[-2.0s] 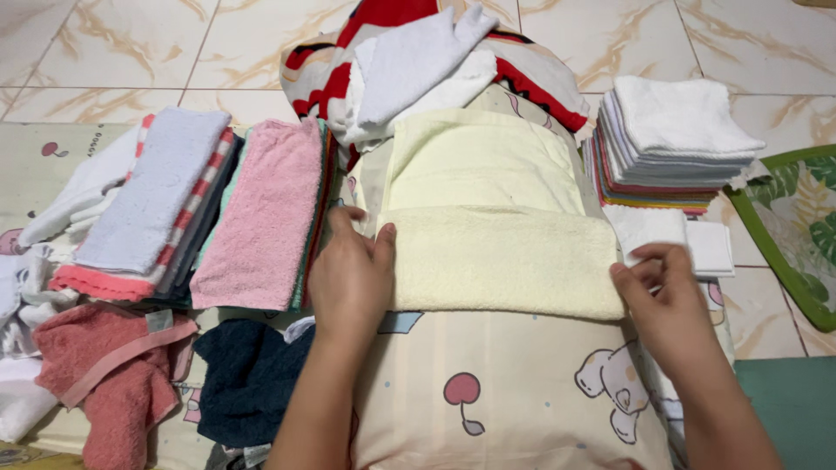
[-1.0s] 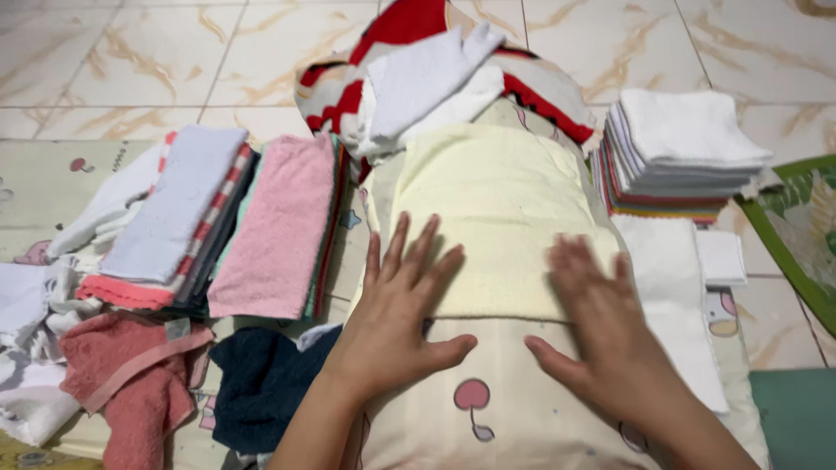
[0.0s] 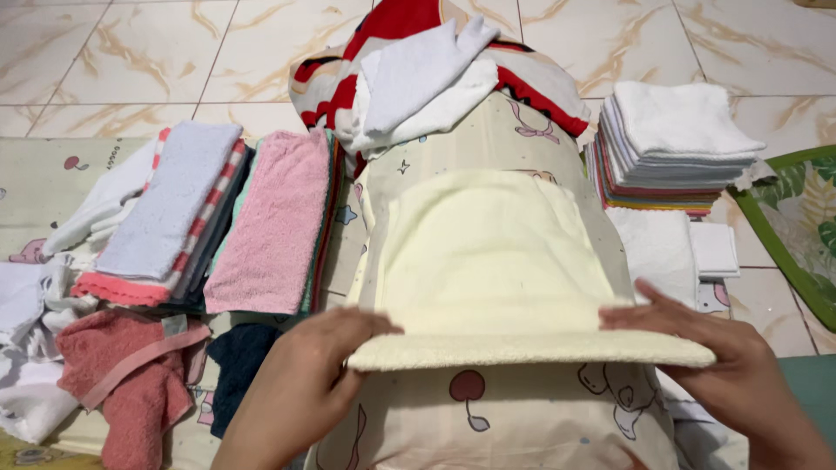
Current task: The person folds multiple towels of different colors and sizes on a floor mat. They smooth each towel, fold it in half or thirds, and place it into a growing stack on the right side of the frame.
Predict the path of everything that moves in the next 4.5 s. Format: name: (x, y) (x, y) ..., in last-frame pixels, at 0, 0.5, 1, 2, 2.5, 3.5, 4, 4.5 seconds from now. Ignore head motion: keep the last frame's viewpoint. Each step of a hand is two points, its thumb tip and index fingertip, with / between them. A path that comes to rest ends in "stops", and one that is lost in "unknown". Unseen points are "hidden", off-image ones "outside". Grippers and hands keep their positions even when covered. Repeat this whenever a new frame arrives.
pale yellow towel with striped border: (503, 281) (491, 262) (489, 252) (495, 252) (489, 252) (491, 268) (485, 272) (479, 269)
left hand: (347, 366)/(387, 327) (388, 238)/(384, 248) (393, 224)/(380, 226) (487, 239)/(482, 203) (425, 243)/(385, 211) (384, 283)/(386, 277) (396, 326)/(386, 288) (384, 273)/(380, 265)
right hand: (640, 352)/(620, 324) (589, 224)/(578, 221) (575, 210)/(572, 212) (497, 225)/(489, 192) (556, 238)/(583, 203) (605, 283)/(594, 277) (594, 290)/(583, 245) (572, 261)/(563, 259)

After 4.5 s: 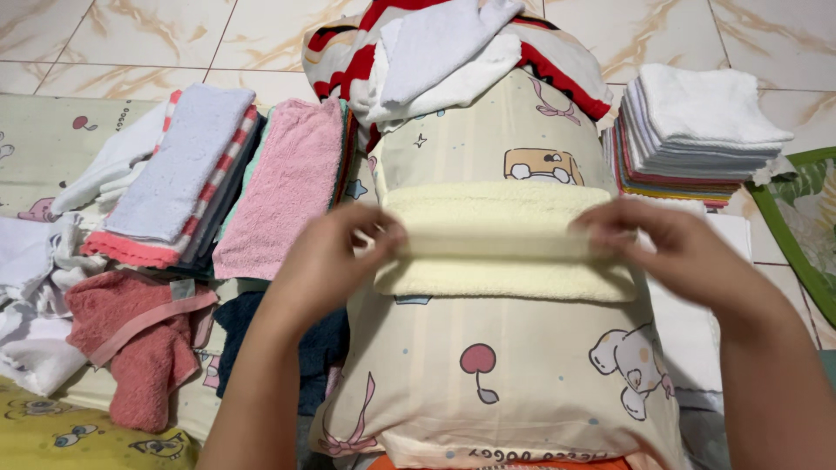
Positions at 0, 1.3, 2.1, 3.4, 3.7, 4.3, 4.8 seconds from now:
pale yellow towel with striped border: (499, 243) (505, 249) (492, 162) (495, 311) (415, 265) (494, 134) (503, 129)
left hand: (400, 241)/(396, 233) (408, 196)/(408, 190) (429, 85)/(413, 56) outside/(485, 467) (261, 147)/(299, 137) (497, 214)/(491, 206) (466, 231)/(489, 211)
right hand: (596, 240)/(586, 237) (592, 182)/(589, 178) (570, 64)/(574, 46) (471, 228)/(412, 220) (577, 200)/(561, 184) (618, 143)/(607, 132) (644, 168)/(650, 147)

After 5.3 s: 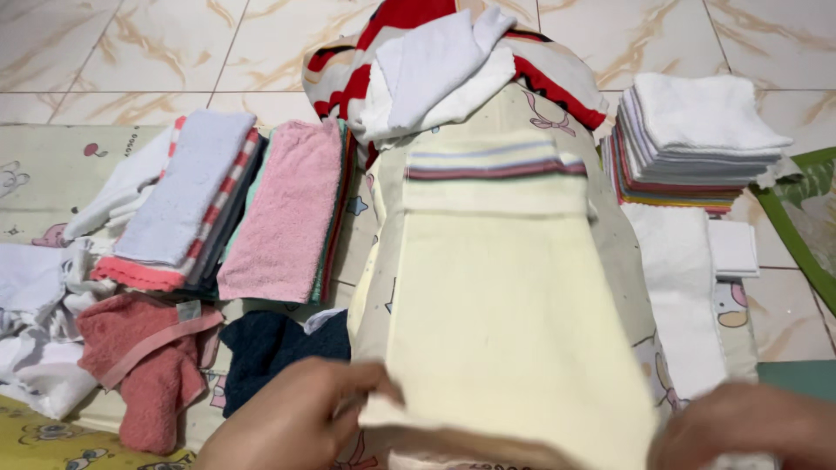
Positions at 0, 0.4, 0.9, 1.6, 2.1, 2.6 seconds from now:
pale yellow towel with striped border: (507, 300) (508, 304) (506, 285) (499, 268) (494, 220) (498, 229)
left hand: (364, 419)/(399, 399) (419, 154)/(423, 132) (417, 142)/(420, 131) (421, 204)/(422, 161) (399, 64)/(383, 59) (433, 61)/(401, 35)
right hand: (712, 466)/(672, 457) (599, 147)/(582, 122) (569, 151)/(552, 142) (566, 185)/(551, 144) (566, 30)/(564, 34) (547, 23)/outside

